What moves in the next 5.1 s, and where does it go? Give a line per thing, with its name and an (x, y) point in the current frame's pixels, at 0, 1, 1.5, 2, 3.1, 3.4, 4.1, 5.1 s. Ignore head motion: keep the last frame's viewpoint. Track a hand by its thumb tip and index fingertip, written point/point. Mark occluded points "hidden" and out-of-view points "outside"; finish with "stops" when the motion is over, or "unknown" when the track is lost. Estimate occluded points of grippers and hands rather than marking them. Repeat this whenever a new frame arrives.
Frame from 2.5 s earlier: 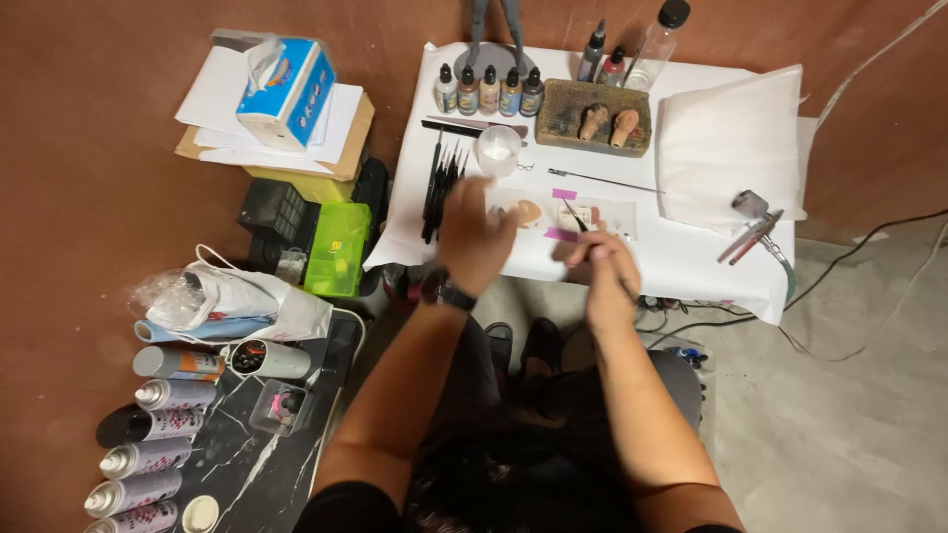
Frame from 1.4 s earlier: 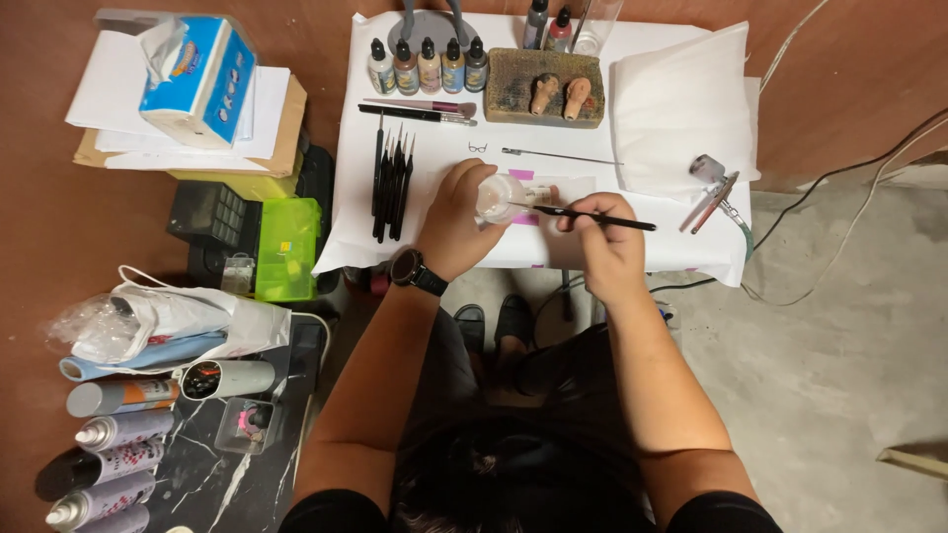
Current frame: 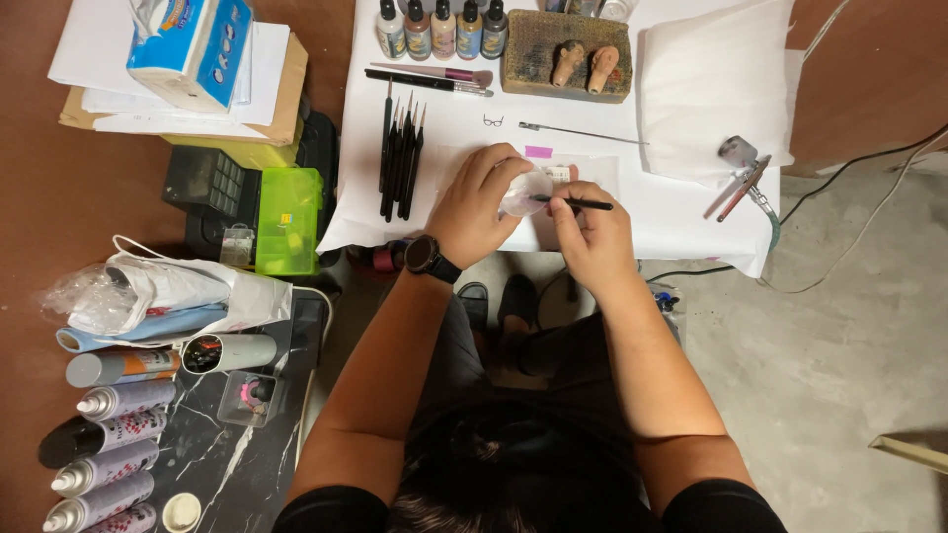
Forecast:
small clear plastic cup: (526, 192) (525, 193) (525, 193) (526, 194) (526, 191) (527, 190) (527, 189) (510, 169)
black fine-tip paintbrush: (570, 201) (571, 199) (569, 199) (580, 189) (570, 208) (572, 206) (573, 205) (576, 173)
left hand: (511, 201)/(530, 166) (510, 203)/(530, 165) (509, 204)/(531, 167) (512, 204)/(532, 168) (510, 200)/(528, 165) (511, 198)/(528, 166) (512, 197)/(529, 165) (446, 134)/(408, 96)
right hand: (555, 196)/(552, 203) (557, 197)/(553, 203) (558, 194)/(555, 199) (571, 182)/(566, 191) (560, 208)/(556, 203) (562, 206)/(557, 200) (564, 204)/(559, 199) (569, 166)/(567, 170)

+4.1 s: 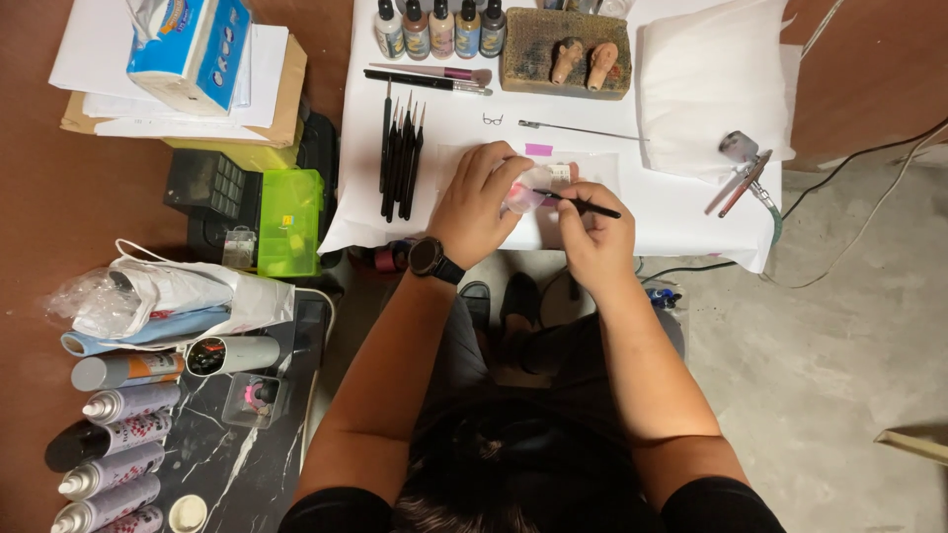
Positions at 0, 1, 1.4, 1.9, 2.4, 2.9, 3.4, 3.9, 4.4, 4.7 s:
small clear plastic cup: (527, 188) (509, 169) stops
black fine-tip paintbrush: (573, 203) (576, 171) (576, 173) (582, 173) (615, 156) (859, 160) (717, 170) (861, 181) (880, 192) (829, 192)
white tissue sheet: (145, 18) (145, 18) outside outside (344, 62) (649, 212) (632, 164) (649, 199) (721, 192) (686, 196)
left hand: (512, 196)/(529, 164) (445, 133)/(407, 97) outside outside unknown
right hand: (564, 202)/(560, 197) (568, 164)/(567, 168) (570, 170)/(568, 169) (577, 169)/(574, 169) (625, 153)/(619, 152) (883, 170)/(868, 156) (746, 179)/(728, 172) (900, 198)/(882, 179) (918, 207)/(901, 191) (861, 203)/(845, 189)

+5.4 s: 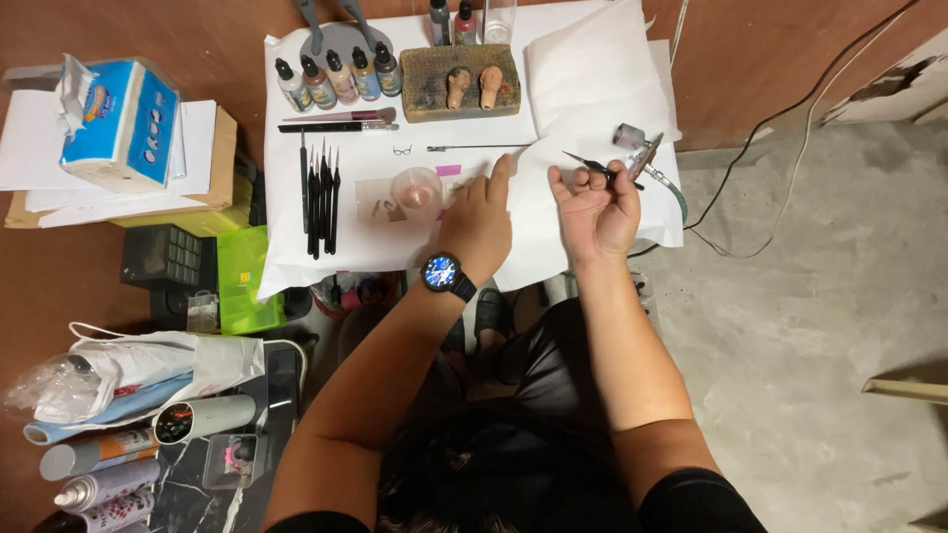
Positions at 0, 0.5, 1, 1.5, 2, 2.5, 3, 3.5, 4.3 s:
small clear plastic cup: (416, 192) (416, 192) (416, 192) (416, 192) (416, 192) (416, 192) (416, 192) (436, 189) (484, 202)
black fine-tip paintbrush: (603, 170) (612, 160) (611, 183) (641, 179) (601, 151) (569, 164) (557, 172) (564, 172) (561, 192)
white tissue sheet: (533, 215) (529, 204) (533, 207) (531, 199) (512, 186) (482, 186) (477, 174) stops
left hand: (499, 208)/(502, 156) (488, 201)/(493, 200) (490, 205)/(490, 194) (492, 215)/(498, 215) (497, 198)/(504, 188) (489, 233)/(496, 226) (446, 235)/(435, 220) (457, 209)/(412, 157) (470, 223)/(484, 179)
right hand: (625, 172)/(613, 168) (638, 163)/(626, 159) (638, 185)/(626, 178) (670, 184)/(657, 174) (624, 158)/(611, 149) (589, 168)/(577, 161) (554, 171)/(545, 172) (564, 167)/(555, 170) (570, 181)/(561, 187)

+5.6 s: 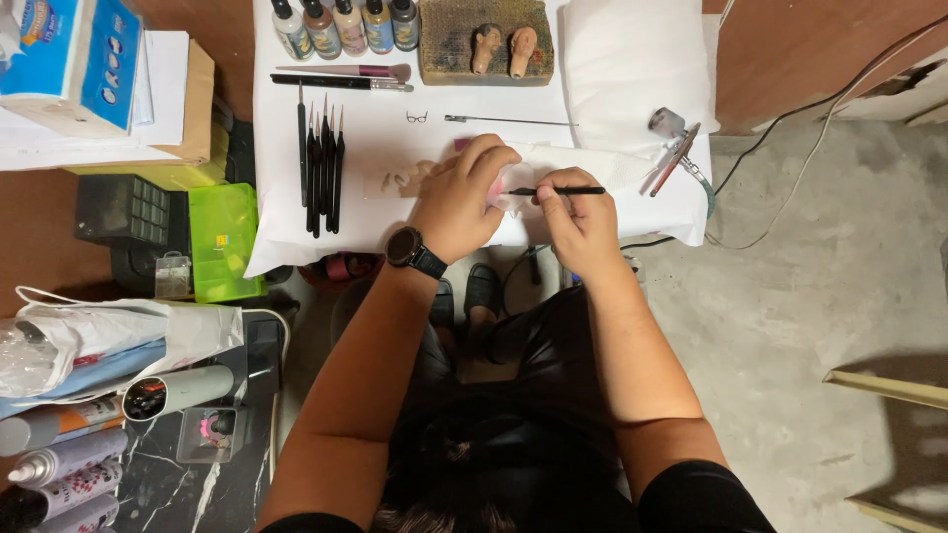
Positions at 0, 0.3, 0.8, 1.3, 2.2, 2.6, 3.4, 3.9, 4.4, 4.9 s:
black fine-tip paintbrush: (551, 191) (553, 189) (570, 175) (633, 169) (608, 189) (613, 176) (569, 186) (564, 185) (563, 195) (615, 203)
right hand: (548, 183)/(540, 191) (549, 181)/(542, 190) (568, 168)/(556, 179) (640, 163)/(621, 166) (602, 182)/(595, 184) (617, 170)/(604, 177) (567, 181)/(560, 182) (562, 183)/(553, 181) (562, 200)/(551, 189) (614, 199)/(602, 197)

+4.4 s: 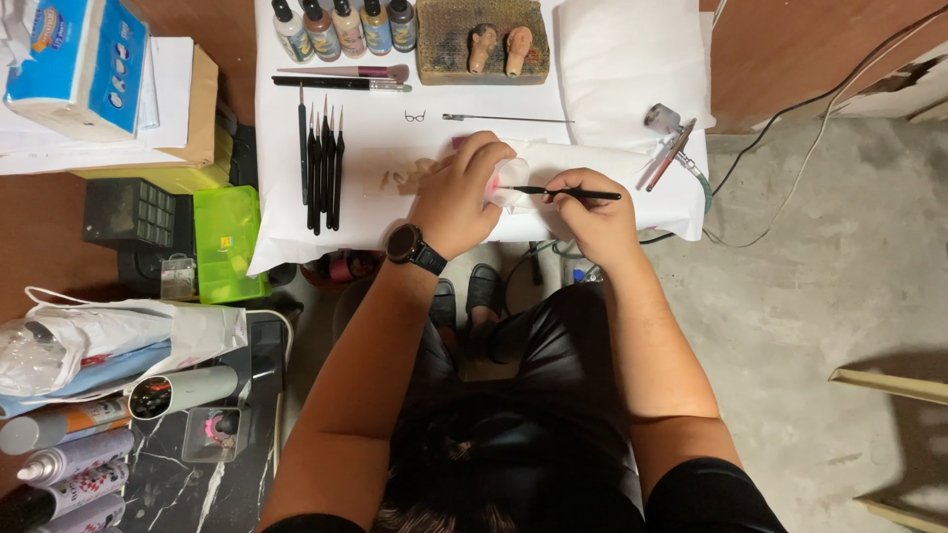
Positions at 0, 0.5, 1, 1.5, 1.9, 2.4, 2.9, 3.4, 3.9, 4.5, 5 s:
black fine-tip paintbrush: (560, 191) (612, 199) (592, 229) (595, 231) (598, 232) (596, 236) (610, 244) (611, 233) (615, 229) (551, 204) (612, 220)
right hand: (559, 196)/(548, 186) (610, 195)/(599, 193) (594, 233)/(593, 227) (604, 234)/(600, 233) (611, 231)/(602, 246) (599, 245)/(605, 238) (612, 249)/(619, 241) (625, 227)/(619, 238) (626, 228)/(623, 231) (548, 200)/(546, 196) (618, 220)/(616, 214)

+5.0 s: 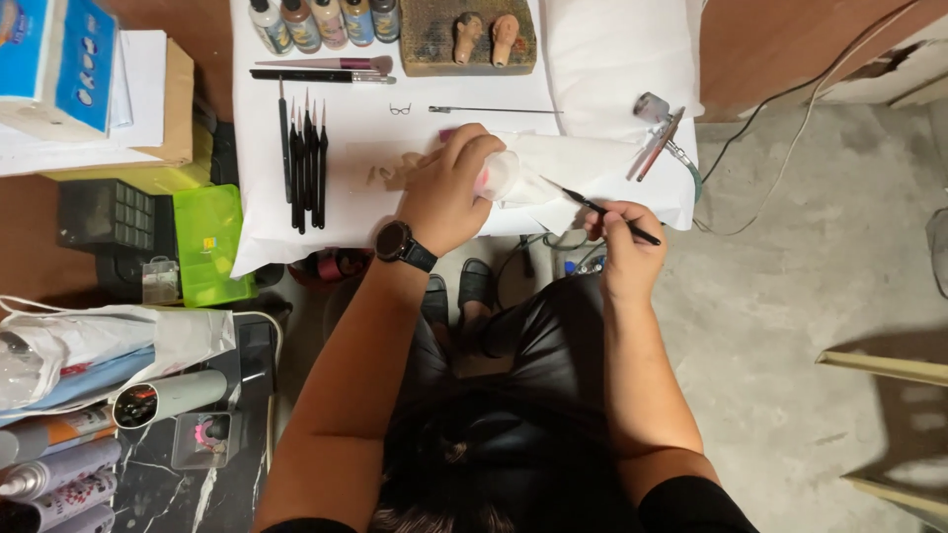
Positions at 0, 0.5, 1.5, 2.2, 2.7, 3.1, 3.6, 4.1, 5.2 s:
black fine-tip paintbrush: (603, 212) (594, 218) (599, 219) (617, 228) (544, 204) (546, 203) (605, 215) (602, 216) (616, 193)
right hand: (609, 212)/(607, 206) (599, 226)/(600, 217) (605, 223)/(603, 219) (626, 232)/(622, 231) (545, 205)/(541, 196) (554, 205)/(546, 197) (611, 221)/(610, 212) (608, 220)/(609, 219) (632, 213)/(623, 198)

